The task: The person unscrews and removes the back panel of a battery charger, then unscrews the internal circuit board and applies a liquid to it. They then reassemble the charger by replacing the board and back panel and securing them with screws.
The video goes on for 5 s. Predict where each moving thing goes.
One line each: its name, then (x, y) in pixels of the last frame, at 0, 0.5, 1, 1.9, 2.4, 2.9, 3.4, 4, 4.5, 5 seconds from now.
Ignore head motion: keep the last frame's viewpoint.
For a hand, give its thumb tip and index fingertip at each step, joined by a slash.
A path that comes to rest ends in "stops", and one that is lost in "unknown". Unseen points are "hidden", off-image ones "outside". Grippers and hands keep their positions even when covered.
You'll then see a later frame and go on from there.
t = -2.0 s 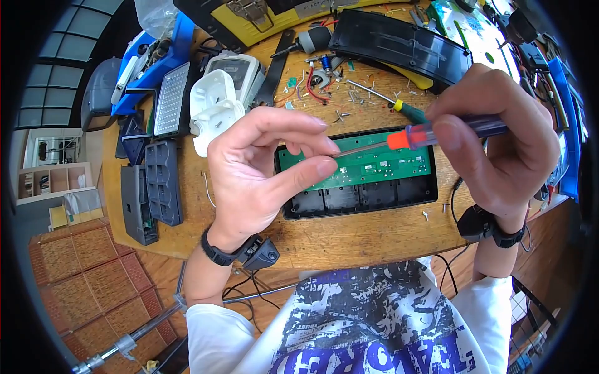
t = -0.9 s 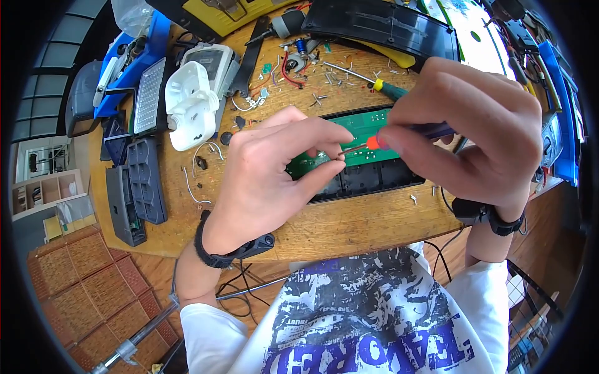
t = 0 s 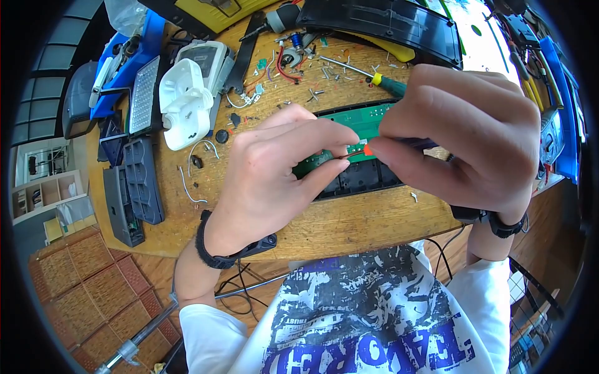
purple-handled screwdriver with red collar: (412, 144) (403, 155) (400, 155) (364, 154) (352, 158) (384, 154) (397, 151) (403, 148) (398, 133) (394, 137)
left hand: (333, 161)/(346, 137) (338, 160)/(349, 142) (331, 162)/(347, 138) (332, 160)/(348, 138) (329, 171)/(328, 140) (324, 171)/(324, 157) (325, 166)/(326, 148) (322, 162)/(325, 147) (323, 160)/(324, 148) (317, 161)/(320, 144)
right hand: (380, 144)/(396, 128) (379, 158)/(397, 136) (377, 162)/(396, 136) (374, 168)/(391, 139) (363, 160)/(369, 140) (363, 152)/(369, 135) (368, 141)/(380, 128) (372, 139)/(386, 126) (381, 132)/(386, 109) (391, 131)/(384, 92)

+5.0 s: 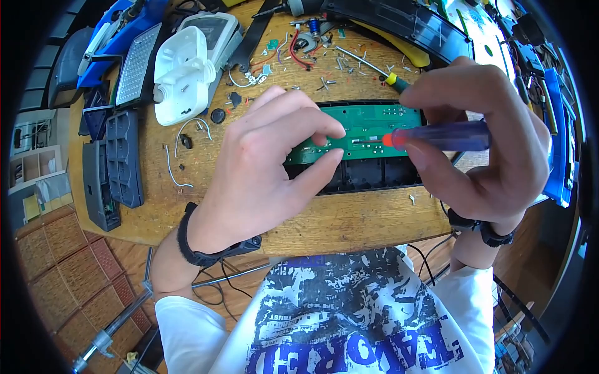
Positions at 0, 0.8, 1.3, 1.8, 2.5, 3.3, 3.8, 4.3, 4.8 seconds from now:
purple-handled screwdriver with red collar: (426, 138) (391, 124) (386, 124) (383, 133) (372, 148) (347, 160) (370, 149) (382, 159) (375, 161)
left hand: (327, 153)/(334, 135) (304, 127)/(307, 114) (306, 129)/(308, 117) stops
right hand: (420, 132)/(425, 93) (370, 146)/(385, 74) (365, 141)/(378, 75) (358, 147)/(359, 84) (376, 147)/(373, 100) (360, 186)/(374, 131) (371, 164)/(378, 119) (381, 156)/(396, 118) (372, 158)/(394, 118)

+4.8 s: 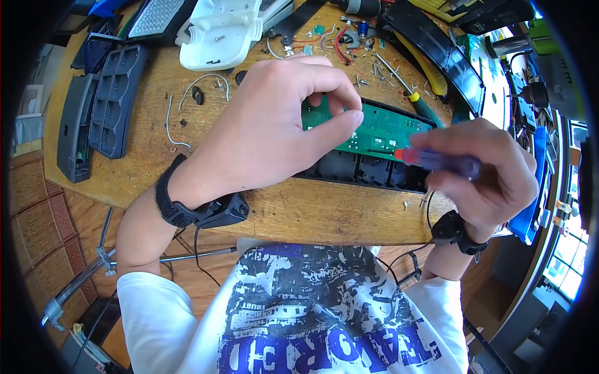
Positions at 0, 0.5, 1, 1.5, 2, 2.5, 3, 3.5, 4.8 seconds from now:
purple-handled screwdriver with red collar: (424, 159) (421, 151) (428, 157) (489, 128) (482, 124) (474, 121) (475, 126) (479, 130) (493, 137)
black charger body with green circuit board: (358, 140) (359, 139) (358, 132) (360, 162) (358, 186) (354, 177) stops
left hand: (352, 119)/(352, 108) (351, 120)/(351, 109) (350, 142)/(358, 101) (330, 182)/(391, 95) (338, 188)/(378, 122) (284, 52)/(283, 37) (249, 68)/(273, 35) (289, 73)/(296, 66) (289, 63)/(293, 55)
right hand: (425, 155)/(445, 130) (438, 168)/(432, 130) (406, 187)/(449, 143) (529, 130)/(517, 103) unknown

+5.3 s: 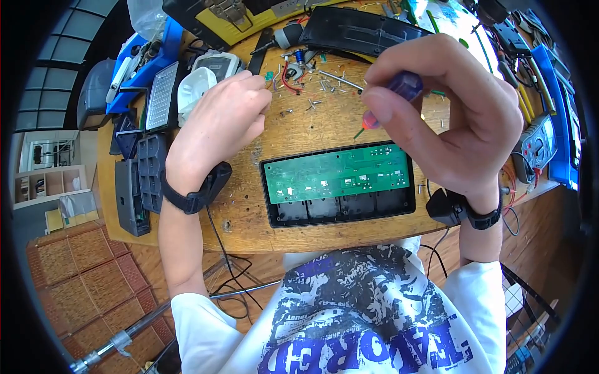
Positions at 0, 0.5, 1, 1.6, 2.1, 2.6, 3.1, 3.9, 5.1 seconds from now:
purple-handled screwdriver with red collar: (391, 99) (476, 142) (475, 156) (444, 162) (436, 171) (424, 184) (394, 172) (348, 138) (365, 132)
black charger body with green circuit board: (338, 184) (338, 184) (338, 184) (338, 184) (338, 184) (338, 184) (368, 179) (354, 146) (355, 150)
left hand: (256, 111)/(256, 108) (376, 176)/(380, 171) (391, 180)/(396, 173) (388, 186)/(388, 179) (389, 192)/(399, 172) (371, 208)/(393, 153) (342, 203)/(356, 143) (316, 180)/(319, 114) (312, 181)/(321, 110)
right hand: (378, 88)/(387, 72) (516, 129)/(496, 92) (502, 145)/(492, 113) (422, 164)/(435, 150) (415, 172)/(429, 159) (403, 209)/(414, 171) (396, 164)/(395, 146) (337, 139)/(349, 127) (354, 143)/(367, 109)

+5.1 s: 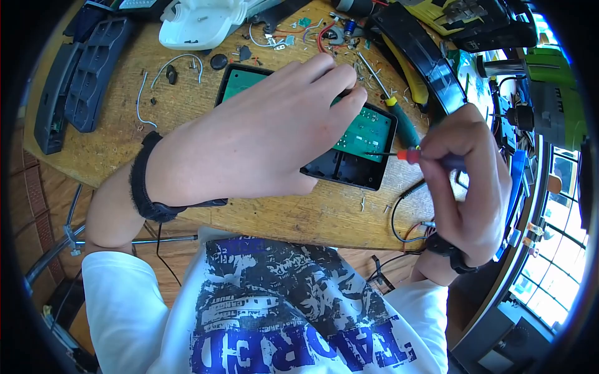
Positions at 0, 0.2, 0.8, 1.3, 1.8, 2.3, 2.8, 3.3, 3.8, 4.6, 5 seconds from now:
purple-handled screwdriver with red collar: (426, 158) (422, 159) (422, 155) (424, 160) (423, 164) (421, 160) (419, 165) (389, 156) (392, 157) (449, 134) (430, 133)
black charger body with green circuit board: (344, 145) (344, 143) (348, 145) (349, 146) (353, 149) (348, 148) (347, 151) (346, 159) (348, 163) (336, 146) (310, 135)
left hand: (297, 160)/(361, 95) (296, 163)/(360, 96) (295, 162)/(359, 95) (295, 162)/(354, 98) (294, 163)/(356, 98) (295, 159)/(356, 96) (298, 157)/(353, 97) (306, 154)/(335, 106) (310, 152)/(335, 104) (310, 166)/(350, 90) (264, 136)/(296, 76)
right hand: (407, 159)/(440, 141) (398, 160)/(428, 142) (416, 159)/(434, 149) (412, 157)/(442, 155) (412, 171)/(426, 161) (418, 168)/(434, 158) (404, 160)/(430, 158) (403, 152)/(420, 142) (393, 159)/(410, 146) (446, 132)/(453, 135) (427, 133)/(433, 131)

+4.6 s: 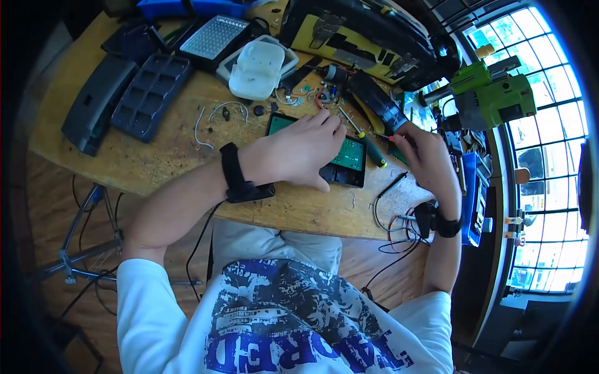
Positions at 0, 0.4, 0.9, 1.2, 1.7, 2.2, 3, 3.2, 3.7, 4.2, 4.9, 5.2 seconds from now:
purple-handled screwdriver with red collar: (395, 139) (387, 147) hidden hidden hidden (400, 152) stops
black charger body with green circuit board: (337, 157) (325, 151) (329, 149) (326, 148) (337, 151) (337, 159) (337, 159) (337, 159) (337, 159) hidden hidden hidden
black charger back panel: (379, 101) (379, 101) (379, 101) (379, 101) (379, 101) (380, 105) (345, 120) (335, 142) (319, 136) (319, 161) (318, 166) (317, 167)
left hand: (319, 177)/(339, 128) (294, 156)/(310, 122) (294, 158)/(316, 122) (296, 160)/(315, 125) (299, 160)/(320, 125) (318, 136)/(329, 103) (335, 152)/(354, 52) (318, 158)/(371, 80) (300, 151)/(327, 97) (295, 180)/(323, 122) (290, 190)/(317, 129) (289, 192)/(318, 129)
right hand: (394, 140)/(400, 142) (386, 149)/(390, 147) (351, 167)/(355, 133) (348, 169)/(353, 136) (351, 172)/(356, 136) (395, 130)/(408, 108) (390, 136)/(384, 141) (377, 144)/(372, 149) (365, 170)/(386, 107) (358, 196)/(364, 132) (354, 203)/(360, 141) (352, 203)/(359, 142)

